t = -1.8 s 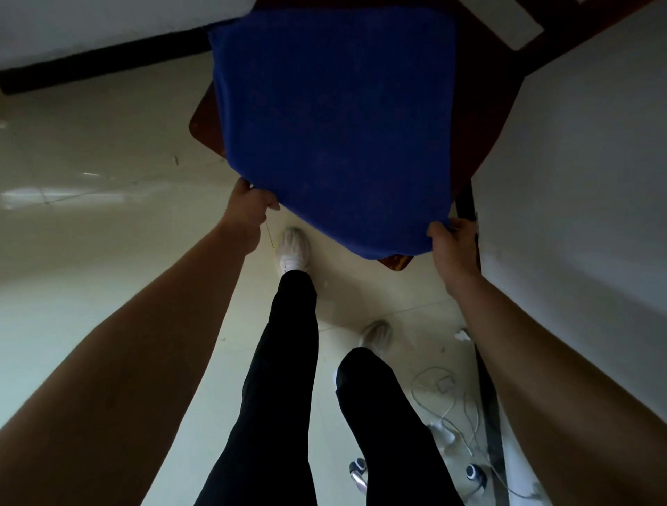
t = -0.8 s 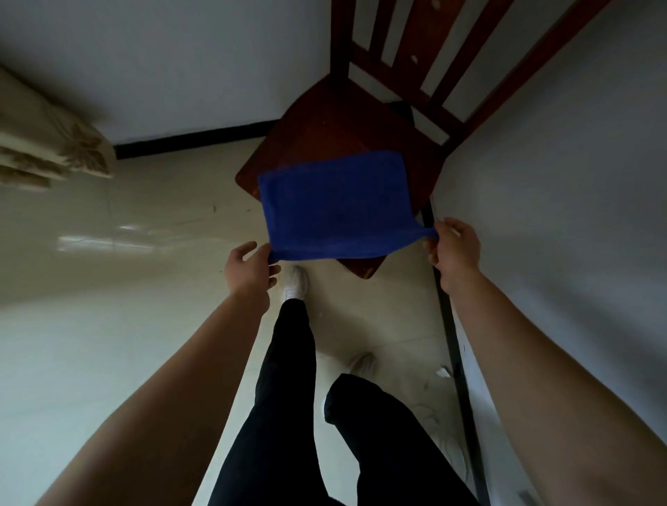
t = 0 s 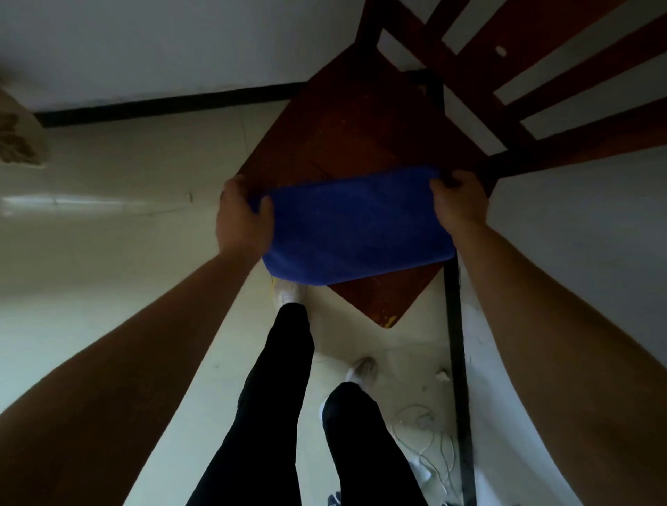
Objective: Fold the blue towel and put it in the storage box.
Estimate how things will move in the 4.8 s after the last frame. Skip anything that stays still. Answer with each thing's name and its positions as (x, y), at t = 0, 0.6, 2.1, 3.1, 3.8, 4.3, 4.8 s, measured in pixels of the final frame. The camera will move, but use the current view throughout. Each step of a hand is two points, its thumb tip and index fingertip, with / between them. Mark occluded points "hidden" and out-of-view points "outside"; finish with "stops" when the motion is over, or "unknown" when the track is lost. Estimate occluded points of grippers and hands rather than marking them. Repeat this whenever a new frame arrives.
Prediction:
blue towel: (354, 225) (365, 224) (332, 216) outside hidden hidden hidden
left hand: (266, 205)/(254, 189) (370, 273)/(364, 191) (278, 209)/(290, 213) unknown
right hand: (432, 175)/(454, 172) (428, 223)/(440, 232) (410, 210)/(414, 195) unknown

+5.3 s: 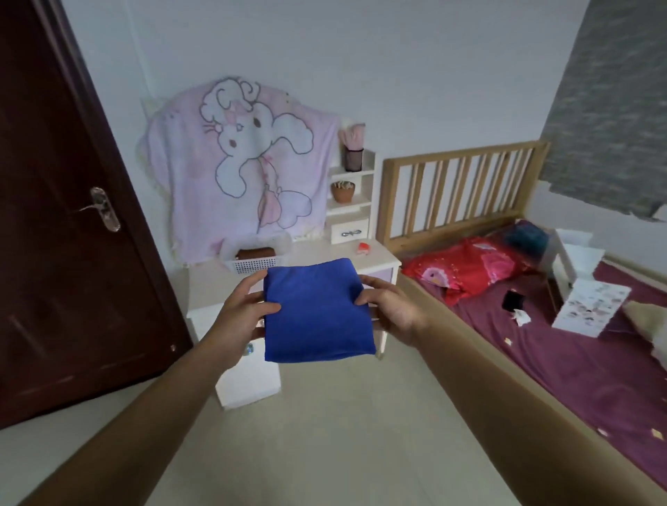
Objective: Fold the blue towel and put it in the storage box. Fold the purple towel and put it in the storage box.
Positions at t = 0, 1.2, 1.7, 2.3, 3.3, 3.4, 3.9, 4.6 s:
blue towel: (317, 312) (248, 223) (251, 251) (253, 256) (248, 212) hidden hidden hidden
left hand: (279, 306)/(274, 269) (232, 225)/(230, 221) (235, 250)/(236, 246) (242, 264)/(244, 248) (305, 176)/(306, 160) (333, 167)/(336, 150) (658, 184)/outside unknown
right hand: (357, 305)/(348, 281) (263, 223)/(264, 221) (266, 247)/(269, 244) (268, 260)/(262, 245) (328, 182)/(343, 161) (359, 176)/(381, 153) outside unknown

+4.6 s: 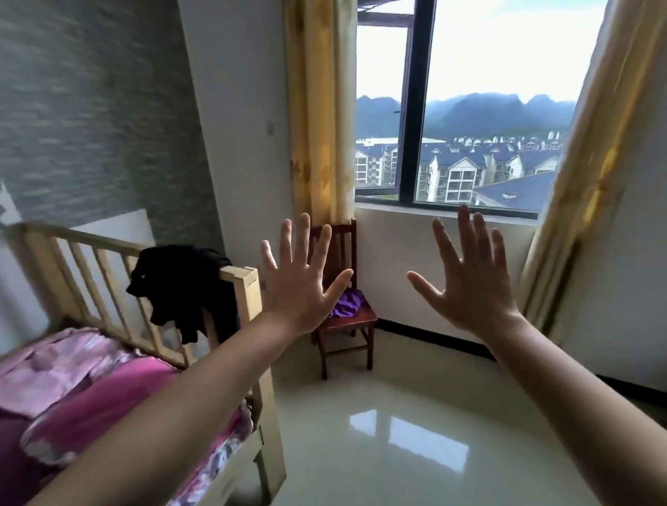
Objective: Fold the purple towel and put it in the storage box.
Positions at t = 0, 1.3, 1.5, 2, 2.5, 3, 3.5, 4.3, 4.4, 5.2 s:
purple towel: (346, 304) (346, 304) (346, 304) (346, 304) (346, 304) (343, 302) (339, 289) (340, 249) (341, 245) (347, 236)
left hand: (346, 272)/(323, 226) (337, 210)/(330, 199) (338, 219)/(331, 208) (327, 249)/(320, 246) (316, 297)/(312, 294) (320, 305)/(317, 304) (324, 288)/(321, 287) (325, 243)/(325, 243) (324, 241)/(324, 240) (321, 216)/(321, 215)
right hand: (414, 273)/(443, 218) (362, 206)/(370, 191) (358, 215)/(365, 203) (344, 250)/(347, 245) (325, 308)/(325, 309) (327, 313)/(331, 314) (343, 291)/(345, 294) (353, 239)/(355, 240) (352, 238)/(356, 235) (369, 204)/(366, 202)

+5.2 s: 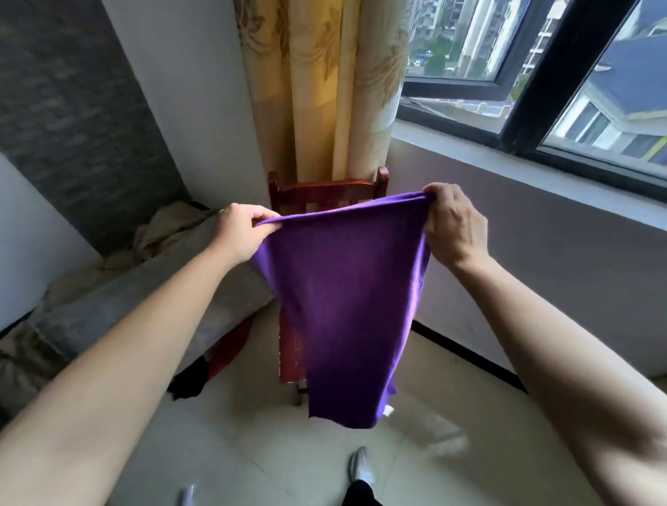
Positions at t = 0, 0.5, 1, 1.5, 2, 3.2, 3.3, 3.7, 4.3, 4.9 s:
purple towel: (349, 303) (343, 249) (333, 242) (332, 338) (336, 342) (335, 341) (335, 342) (333, 337) stops
left hand: (277, 225)/(279, 221) (278, 167)/(278, 161) (266, 219)/(270, 222) (286, 373)/(283, 377) (287, 378)/(291, 379) (298, 290)/(293, 297) (298, 289)/(292, 296) (305, 306)/(292, 299) (321, 365)/(303, 349) (299, 386)/(305, 359)
right hand: (436, 204)/(428, 191) (438, 162)/(430, 157) (446, 210)/(433, 215) (414, 361)/(417, 377) (401, 363)/(393, 371) (371, 291)/(377, 296) (371, 291)/(377, 297) (364, 313)/(374, 306) (351, 367)/(358, 345) (378, 373)/(376, 356)

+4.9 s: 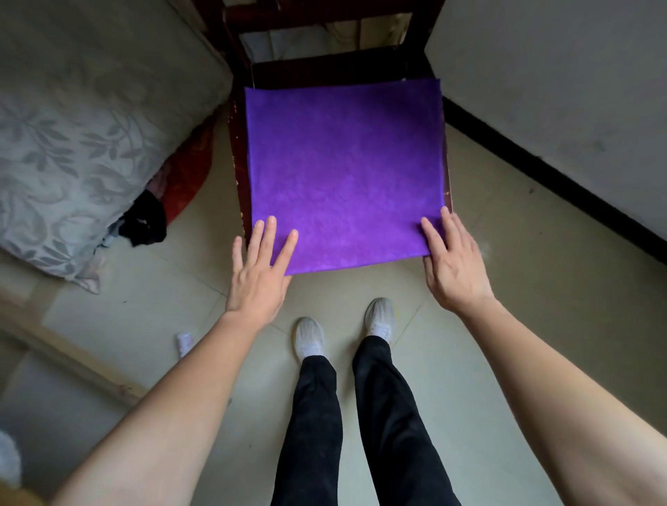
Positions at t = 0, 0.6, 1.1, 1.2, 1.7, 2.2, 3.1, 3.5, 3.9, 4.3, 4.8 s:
purple towel: (347, 175) (349, 163) (351, 180) (346, 166) (347, 190) (348, 219) (335, 210) (329, 197) (346, 198) (363, 193) (340, 188)
left hand: (282, 275)/(288, 231) (176, 165)/(168, 179) (202, 55)/(213, 61) (220, 61)/(227, 62) (247, 174)/(245, 164) (260, 280)/(260, 271) (310, 212)/(291, 177) (331, 228)/(318, 158) (353, 237)/(336, 159) (374, 230)/(350, 153) (253, 172)/(239, 159)
right hand: (429, 255)/(428, 222) (587, 152)/(565, 154) (523, 20)/(521, 50) (485, 31)/(484, 37) (446, 158)/(451, 149) (443, 263)/(448, 253) (358, 215)/(375, 164) (370, 179)/(379, 135) (407, 161)/(419, 161) (432, 178)/(439, 178) (382, 148)/(392, 128)

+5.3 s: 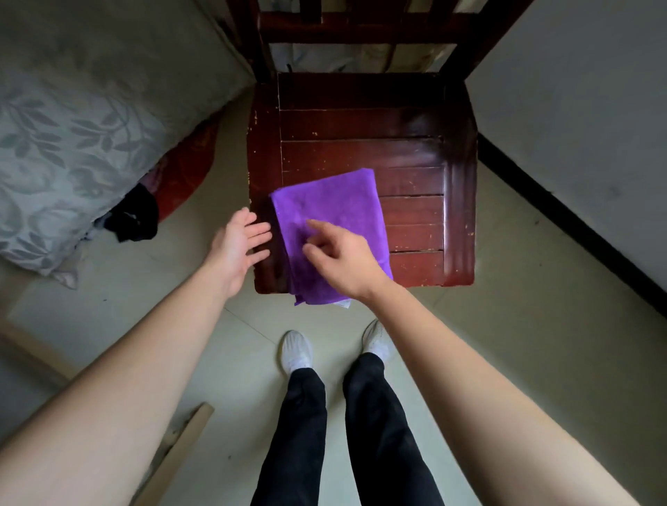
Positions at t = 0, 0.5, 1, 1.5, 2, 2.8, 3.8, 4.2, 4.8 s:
purple towel: (333, 236) (335, 237) (354, 223) hidden hidden hidden hidden hidden outside
left hand: (247, 213)/(257, 218) (308, 245)/(306, 235) (296, 238)/(295, 219) unknown
right hand: (308, 249)/(310, 221) (365, 228)/(372, 212) (418, 215)/(418, 207) unknown

